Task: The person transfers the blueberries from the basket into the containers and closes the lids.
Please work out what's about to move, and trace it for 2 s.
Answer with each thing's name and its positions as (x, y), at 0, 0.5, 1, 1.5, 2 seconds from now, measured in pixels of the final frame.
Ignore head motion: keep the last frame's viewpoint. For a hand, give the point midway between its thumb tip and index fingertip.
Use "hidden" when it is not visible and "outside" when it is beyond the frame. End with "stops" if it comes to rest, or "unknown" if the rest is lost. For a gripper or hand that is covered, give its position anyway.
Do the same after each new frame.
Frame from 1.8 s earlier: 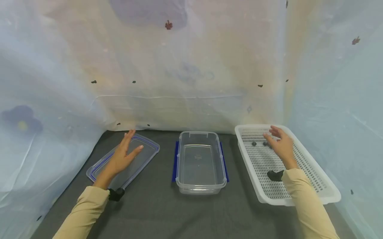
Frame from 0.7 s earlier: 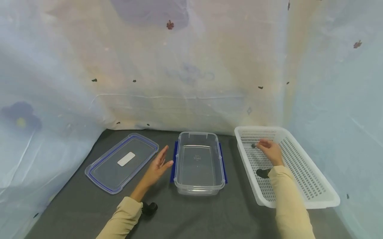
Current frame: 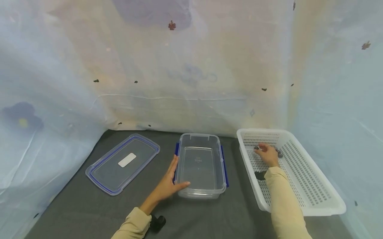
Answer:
blueberry: (256, 148) (256, 148) (256, 149) (260, 146) (265, 139)
right hand: (256, 148) (255, 149) (256, 151) (260, 148) (264, 141)

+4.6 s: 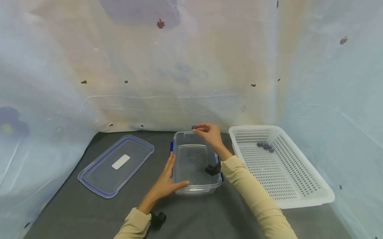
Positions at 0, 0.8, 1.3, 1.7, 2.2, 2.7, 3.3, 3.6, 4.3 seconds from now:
blueberry: (194, 127) (184, 139) (182, 145) (182, 148) stops
right hand: (192, 129) (182, 140) (180, 148) (180, 150) (179, 146) (178, 139) (185, 127) (192, 123) (217, 122)

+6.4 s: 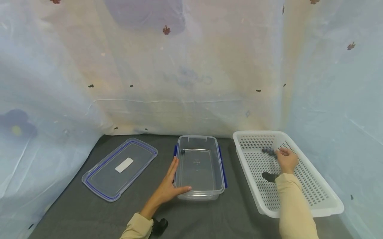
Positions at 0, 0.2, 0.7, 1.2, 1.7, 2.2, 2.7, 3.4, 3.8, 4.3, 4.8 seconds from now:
blueberry: (276, 157) (276, 157) (276, 157) (277, 157) (277, 157) (275, 151) (276, 141) (273, 131) (267, 127) (253, 123) (228, 124)
right hand: (277, 151) (277, 154) (276, 156) (275, 158) (274, 159) (273, 154) (275, 142) (272, 131) (266, 127) (252, 123) (227, 126)

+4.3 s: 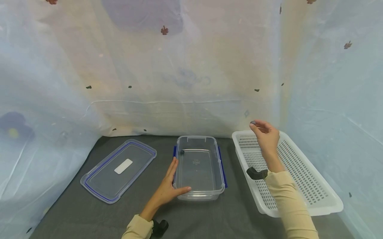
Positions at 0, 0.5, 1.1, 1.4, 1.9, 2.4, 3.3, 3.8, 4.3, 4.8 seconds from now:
blueberry: (253, 122) (227, 124) (204, 129) (197, 132) (189, 139) (188, 143) (186, 152) stops
right hand: (251, 123) (226, 125) (202, 130) (195, 133) (188, 140) (185, 143) (185, 153) (185, 153) (184, 148) (183, 140)

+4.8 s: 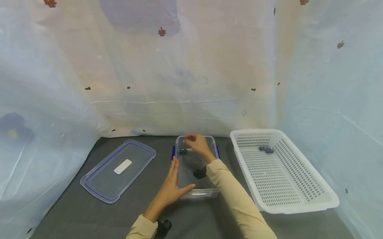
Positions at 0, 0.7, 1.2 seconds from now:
right hand: (182, 140) (185, 137) (199, 134)

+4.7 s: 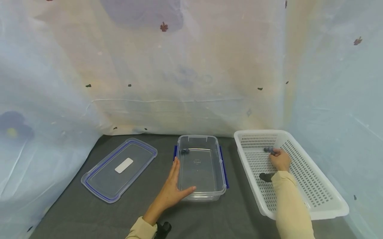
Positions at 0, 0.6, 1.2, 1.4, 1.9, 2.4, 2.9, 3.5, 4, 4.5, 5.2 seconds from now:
blueberry: (275, 153) (274, 155) (275, 150) (277, 146) (281, 137) (278, 128) (266, 124) (241, 120) (218, 124) (200, 129) (194, 138)
right hand: (272, 155) (274, 157) (275, 152) (276, 147) (280, 137) (277, 128) (264, 124) (239, 121) (215, 125) (198, 131) (191, 139)

